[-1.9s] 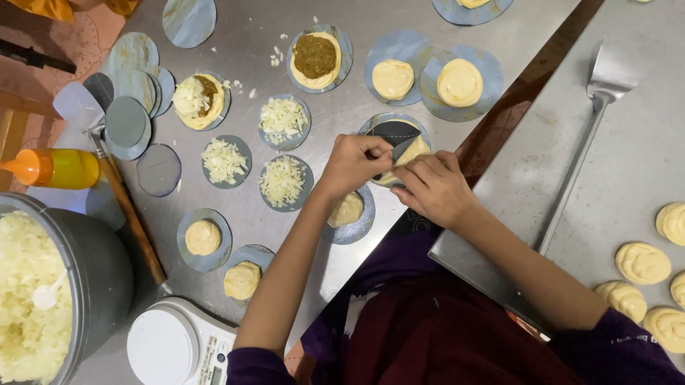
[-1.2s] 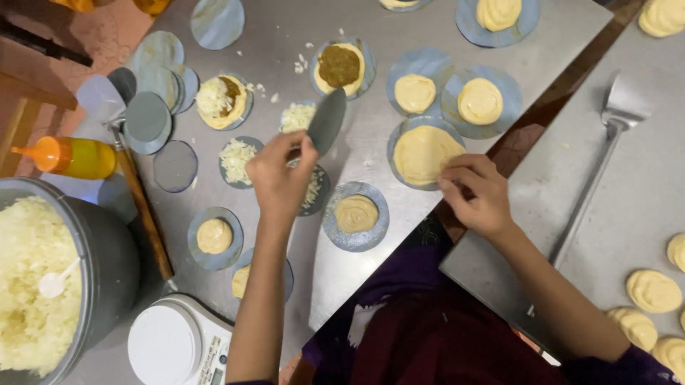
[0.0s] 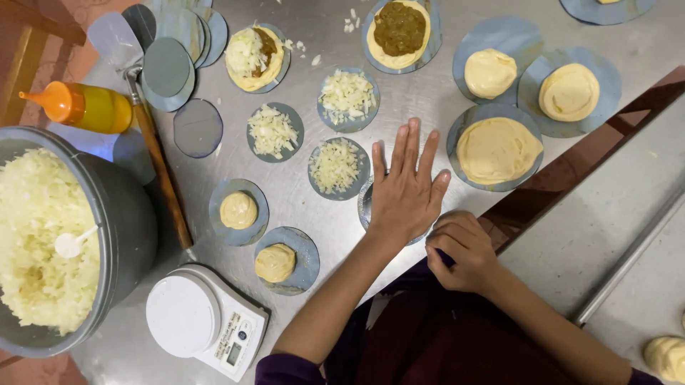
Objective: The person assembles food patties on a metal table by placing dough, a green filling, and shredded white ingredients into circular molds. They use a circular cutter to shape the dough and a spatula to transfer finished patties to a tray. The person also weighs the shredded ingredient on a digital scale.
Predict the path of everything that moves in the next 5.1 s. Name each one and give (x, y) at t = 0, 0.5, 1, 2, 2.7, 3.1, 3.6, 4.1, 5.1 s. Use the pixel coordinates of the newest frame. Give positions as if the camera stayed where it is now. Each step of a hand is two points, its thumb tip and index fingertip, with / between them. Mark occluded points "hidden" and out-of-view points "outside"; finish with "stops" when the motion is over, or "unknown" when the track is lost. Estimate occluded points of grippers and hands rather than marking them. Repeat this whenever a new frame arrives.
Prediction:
dark round plastic pressing sheet: (372, 203) (370, 205) (396, 200) (392, 197) (340, 208) (301, 224) (298, 235) (315, 230) (311, 242)
pale yellow dough piece: (490, 73) (490, 73) (490, 73) (490, 73) (490, 73) (490, 73) (490, 73) (487, 83) (461, 72)
left hand: (448, 172)/(432, 133) (438, 172)/(428, 139) (425, 225)/(409, 211) (401, 226)/(399, 232) (315, 229)/(320, 225) (275, 255)/(279, 249) (273, 267)/(276, 260) (286, 261)/(292, 256) (282, 268)/(289, 264)
right hand: (425, 244)/(426, 248) (434, 235)/(435, 240) (442, 224)/(430, 214) (408, 259)/(404, 244) (413, 257)/(409, 245) (393, 271)/(382, 246) (468, 170)/(469, 152) (466, 90)/(485, 47) (457, 55)/(451, 68)

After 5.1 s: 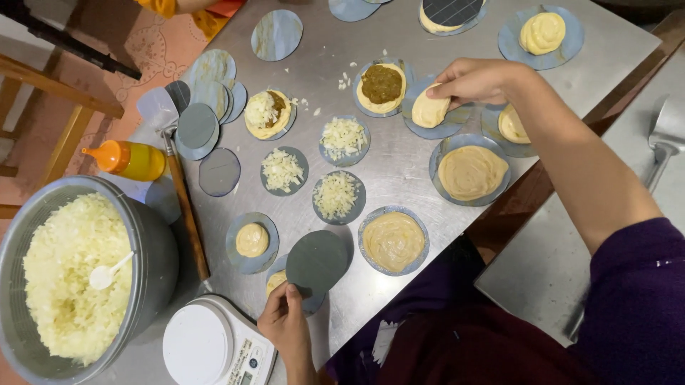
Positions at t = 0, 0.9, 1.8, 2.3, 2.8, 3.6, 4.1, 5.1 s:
dark round plastic pressing sheet: (317, 262) (315, 265) (311, 265) (309, 239) (401, 132) (428, 94) (429, 98) (431, 94)
pale yellow dough piece: (430, 108) (458, 98) (458, 99) (453, 95) (453, 95) hidden hidden hidden
left hand: (290, 287)/(297, 283) (286, 289)/(294, 285) (283, 290)/(291, 286) (278, 267)/(285, 263) (367, 153)/(370, 150) (499, 53)/(490, 13) (495, 58)/(492, 24) (496, 59)/(491, 37)
right hand: (426, 96)/(424, 108) (445, 103)/(444, 103) (457, 123)/(457, 69) (445, 134)/(456, 65) (465, 114)/(477, 53) (583, 272)/(579, 248) (573, 253)/(564, 237) (550, 253)/(541, 239)

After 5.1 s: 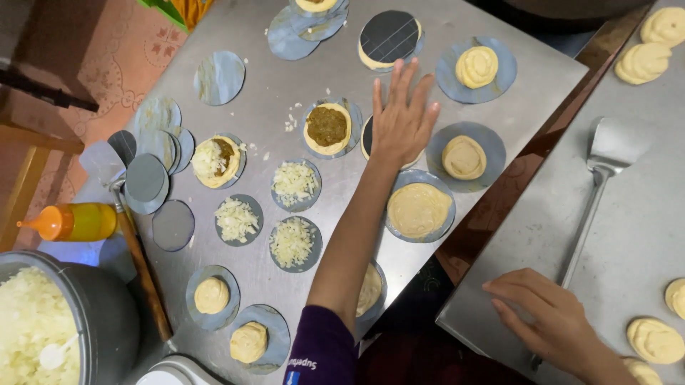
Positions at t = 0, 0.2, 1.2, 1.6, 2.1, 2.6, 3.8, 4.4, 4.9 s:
dark round plastic pressing sheet: (377, 137) (398, 137) (395, 133) (395, 130) (387, 112) (386, 112) (388, 112) (394, 108) (396, 106)
left hand: (433, 103)/(428, 79) (419, 145)/(413, 123) (377, 162)/(379, 152) (379, 163)/(377, 157) (393, 139)/(388, 139) (387, 146)/(385, 141) (390, 147)/(389, 142) (390, 131)/(394, 128) (388, 128)/(395, 127)
right hand: (497, 303)/(488, 289) (514, 306)/(504, 293) (443, 196)/(438, 188) (415, 181)/(417, 170) (420, 164)/(418, 151) (421, 159)/(419, 147) (418, 153)/(412, 151) (419, 150)/(409, 146) (402, 152)/(404, 136)

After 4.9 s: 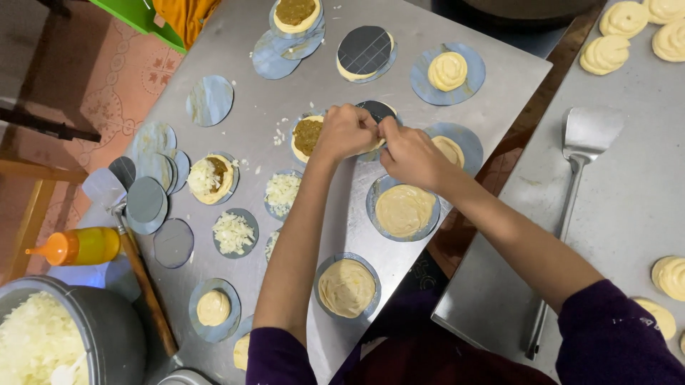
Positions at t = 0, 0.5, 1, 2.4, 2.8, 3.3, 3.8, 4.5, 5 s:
dark round plastic pressing sheet: (376, 113) (374, 112) (375, 113) (304, 134) (310, 139) (377, 129) (469, 153) (442, 153) (442, 156)
left hand: (370, 134)/(377, 133) (371, 131)/(376, 129) (372, 133)/(377, 130) (289, 141)/(288, 135) (292, 148)/(292, 142) (360, 138)/(361, 131) (475, 141)/(473, 125) (490, 134)/(494, 96) (490, 140)/(493, 102)
right hand: (384, 155)/(385, 140) (381, 156)/(384, 144) (383, 176)/(375, 152) (414, 128)/(388, 118) (405, 137)/(378, 121) (469, 132)/(443, 112) (515, 136)/(496, 120) (549, 97)/(532, 84) (555, 89)/(536, 78)

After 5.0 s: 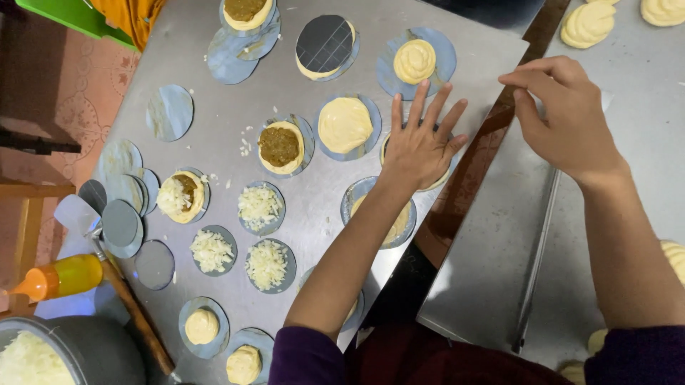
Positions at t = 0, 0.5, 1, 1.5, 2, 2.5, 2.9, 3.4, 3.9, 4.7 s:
dark round plastic pressing sheet: (417, 160) (423, 153) (421, 150) (419, 137) (422, 130) (420, 129) (419, 128) (422, 126) (401, 101) (423, 53)
left hand: (466, 139)/(465, 100) (406, 144)/(403, 143) (401, 157)/(402, 153) (403, 158)/(402, 143) (418, 165)/(411, 160) (425, 151)/(408, 158) (416, 144)/(406, 154) (408, 160)/(413, 147) (375, 110)/(380, 104) (412, 74)/(426, 55)
right hand: (526, 90)/(504, 79) (514, 179)/(495, 165) (433, 192)/(433, 186) (437, 171)/(447, 175) (441, 177)/(439, 173) (425, 180)/(426, 169) (420, 181)/(427, 172) (424, 182)/(428, 166) (425, 181)/(419, 164) (461, 89)/(459, 76)

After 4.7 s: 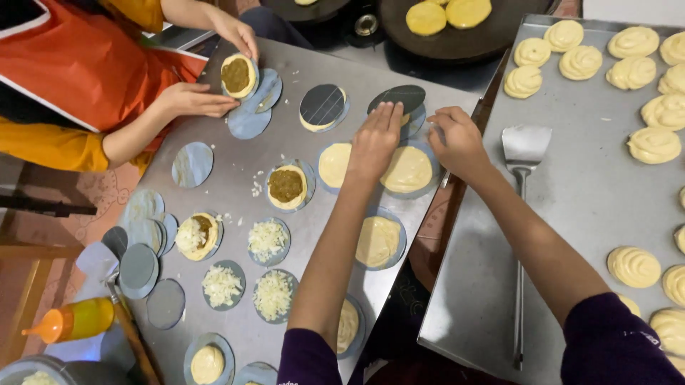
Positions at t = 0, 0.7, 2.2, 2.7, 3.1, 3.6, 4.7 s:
dark round plastic pressing sheet: (397, 103) (404, 123) (395, 111) (390, 111) (392, 103) (386, 112) (370, 101)
left hand: (390, 118)/(400, 104) (416, 80)/(407, 52) (412, 126)/(402, 124) (407, 133)/(399, 133) (400, 115)/(398, 120) (386, 124)/(387, 122) (354, 101)/(359, 101)
right hand: (432, 129)/(429, 120) (434, 109)/(431, 119) (434, 112)/(433, 118) (434, 112)/(432, 116) (430, 111)/(419, 114) (405, 118)/(406, 126) (394, 132)/(398, 122)

